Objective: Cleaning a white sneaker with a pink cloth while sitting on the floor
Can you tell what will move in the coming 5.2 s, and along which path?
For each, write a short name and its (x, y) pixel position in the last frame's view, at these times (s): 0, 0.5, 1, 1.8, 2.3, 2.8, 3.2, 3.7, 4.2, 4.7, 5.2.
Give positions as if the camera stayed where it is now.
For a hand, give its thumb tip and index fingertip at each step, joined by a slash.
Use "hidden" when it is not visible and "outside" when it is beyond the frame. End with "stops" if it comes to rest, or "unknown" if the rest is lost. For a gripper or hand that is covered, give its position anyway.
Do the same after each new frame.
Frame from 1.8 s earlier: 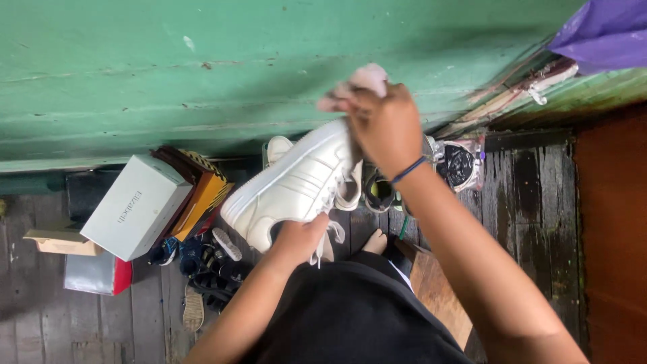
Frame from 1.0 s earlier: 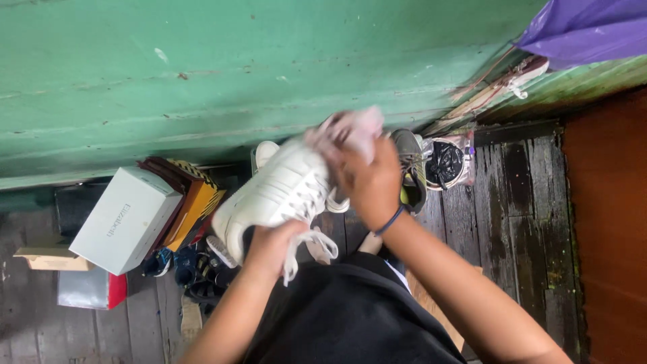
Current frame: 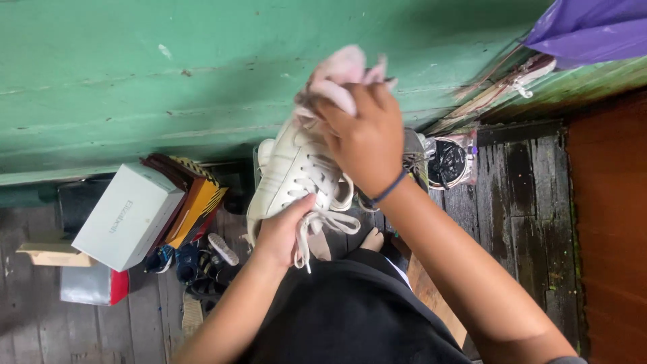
white sneaker: (296, 172) (294, 185) (273, 145) (263, 138) (266, 164) (295, 169) (281, 142) (292, 145) (296, 143) (309, 168) (300, 188)
pink cloth: (339, 86) (334, 94) (297, 193) (275, 177) (276, 125) (318, 73) (288, 182) (303, 182) (298, 188) (305, 165) (328, 131)
left hand: (308, 196)/(315, 193) (313, 212)/(312, 192) (249, 179)/(271, 167) (260, 169)/(277, 150) (260, 185)/(277, 169) (313, 189)/(323, 191) (268, 201)/(288, 183) (240, 176)/(290, 155) (240, 177)/(289, 154) (265, 181)/(308, 166) (278, 186)/(308, 164)
right hand: (327, 121)/(321, 98) (326, 116)/(326, 108) (293, 213)/(291, 197) (272, 215)/(257, 189) (269, 163)/(274, 123) (313, 96)/(311, 65) (285, 220)/(269, 199) (306, 215)/(304, 201) (296, 211)/(296, 200) (304, 205)/(295, 173) (315, 161)/(317, 134)

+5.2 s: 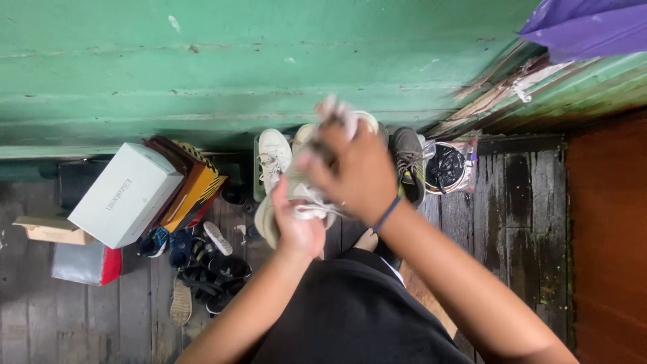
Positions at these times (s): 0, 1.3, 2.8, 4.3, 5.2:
white sneaker: (301, 182) (322, 157) (322, 151) (296, 175) (302, 160)
pink cloth: (334, 126) (304, 161) (339, 139) (325, 105) (396, 101)
left hand: (280, 178)/(311, 160) (276, 200)/(312, 167) (268, 163)/(317, 145) (340, 188)/(339, 171) (324, 193)/(327, 170)
right hand: (318, 155)/(322, 129) (291, 197)/(296, 167) (329, 167)/(337, 143) (305, 139)/(303, 115) (396, 102)/(407, 89)

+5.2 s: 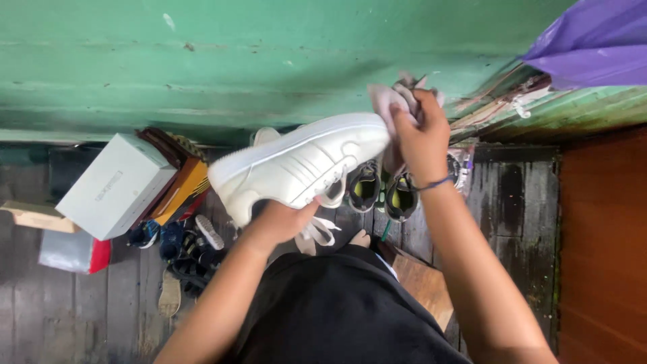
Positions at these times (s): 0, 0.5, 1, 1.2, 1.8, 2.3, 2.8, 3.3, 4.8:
white sneaker: (298, 164) (291, 144) (296, 163) (295, 149) (325, 156) (339, 149) (301, 151) (316, 157) (283, 155)
pink cloth: (396, 109) (344, 148) (345, 171) (343, 152) (349, 127) (369, 110) (331, 130) (318, 107) (321, 154)
left hand: (319, 198)/(323, 175) (346, 191)/(358, 167) (345, 197)/(350, 177) (343, 196)/(347, 174) (346, 198)/(349, 182) (332, 178)/(365, 157) (255, 162)/(322, 137) (259, 180)/(314, 133) (257, 125)/(294, 118)
right hand: (395, 111)/(407, 98) (330, 184)/(318, 160) (334, 203)/(332, 180) (327, 187)/(329, 160) (346, 161)/(343, 126) (343, 140)/(364, 108) (325, 174)/(325, 139) (294, 137)/(301, 109) (308, 196)/(304, 170)

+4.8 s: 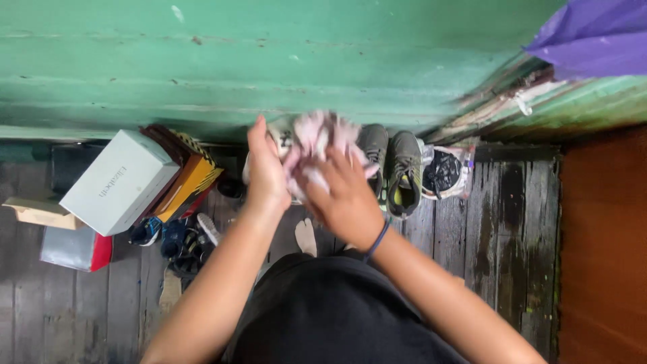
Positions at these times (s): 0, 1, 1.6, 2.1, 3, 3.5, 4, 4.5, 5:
white sneaker: (285, 152) (304, 172) (294, 183) (301, 196) (291, 156) (320, 125) (348, 163) (338, 167) (326, 143)
pink cloth: (323, 150) (316, 134) (313, 156) (314, 135) (328, 142) (340, 145) (373, 55) (359, 79) (352, 166)
left hand: (260, 121)/(296, 115) (234, 217)/(291, 183) (212, 209)/(275, 187) (276, 237)/(264, 218) (349, 247)/(320, 231) (346, 211)/(346, 183) (347, 236)/(355, 213) (348, 233)/(353, 210) (335, 222)/(341, 199)
right hand: (310, 191)/(307, 166) (315, 136)/(313, 129) (307, 176)/(298, 144) (314, 152)/(309, 131) (325, 173)/(336, 130) (327, 169)/(348, 133) (366, 63)/(380, 53) (352, 85)/(369, 60) (347, 175)/(358, 152)

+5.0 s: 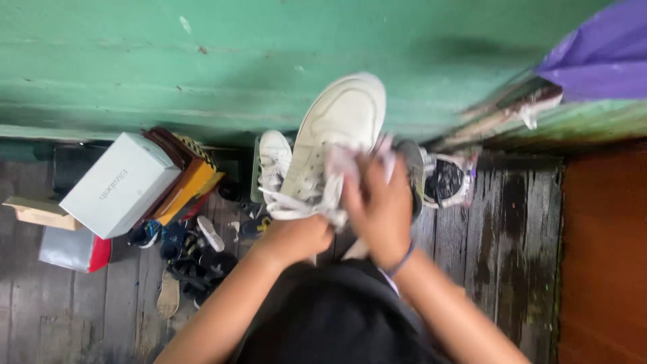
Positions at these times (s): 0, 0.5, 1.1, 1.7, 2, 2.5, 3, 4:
white sneaker: (329, 144) (323, 168) (314, 165) (309, 170) (300, 181) (302, 190) (329, 172) (301, 182)
pink cloth: (356, 167) (390, 114) (354, 160) (310, 177) (342, 148) (339, 142) (257, 198) (349, 126)
left hand: (337, 224)/(344, 200) (324, 219)/(332, 213) (323, 184)/(334, 182) (338, 212)/(337, 184) (326, 204)/(317, 218) (339, 222)/(335, 206) (332, 208)/(337, 198) (286, 212)/(310, 185)
right hand: (350, 176)/(361, 153) (367, 130)/(390, 99) (349, 170)/(356, 144) (291, 208)/(286, 191) (318, 161)/(318, 141) (320, 172)/(317, 148) (252, 240)/(233, 227) (324, 150)/(332, 126)

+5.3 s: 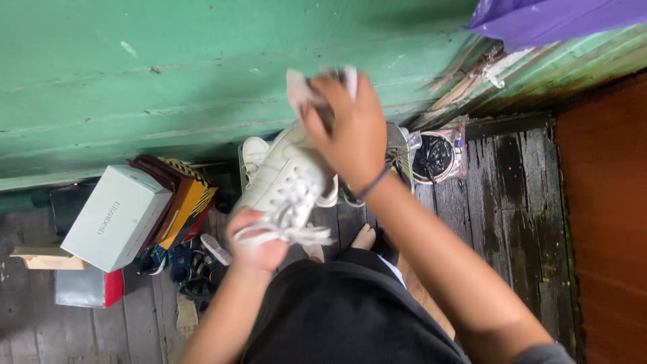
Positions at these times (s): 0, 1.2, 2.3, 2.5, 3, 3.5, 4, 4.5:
white sneaker: (291, 177) (295, 133) (291, 170) (249, 139) (223, 145) (253, 124) (254, 115) (262, 151)
pink cloth: (318, 93) (295, 157) (321, 133) (297, 189) (327, 221) (324, 204) (311, 155) (315, 191)
left hand: (253, 207)/(286, 176) (230, 167)/(280, 160) (251, 179)/(284, 163) (223, 169)/(258, 144) (203, 163)/(249, 131) (304, 178)/(291, 152) (297, 186)/(289, 156) (283, 187)/(280, 165)
right hand: (307, 104)/(316, 80) (283, 182)/(280, 153) (330, 130)/(343, 106) (291, 219)/(291, 191) (327, 217)/(316, 162) (316, 208)/(328, 167) (303, 152)/(313, 125) (294, 227)/(297, 190)

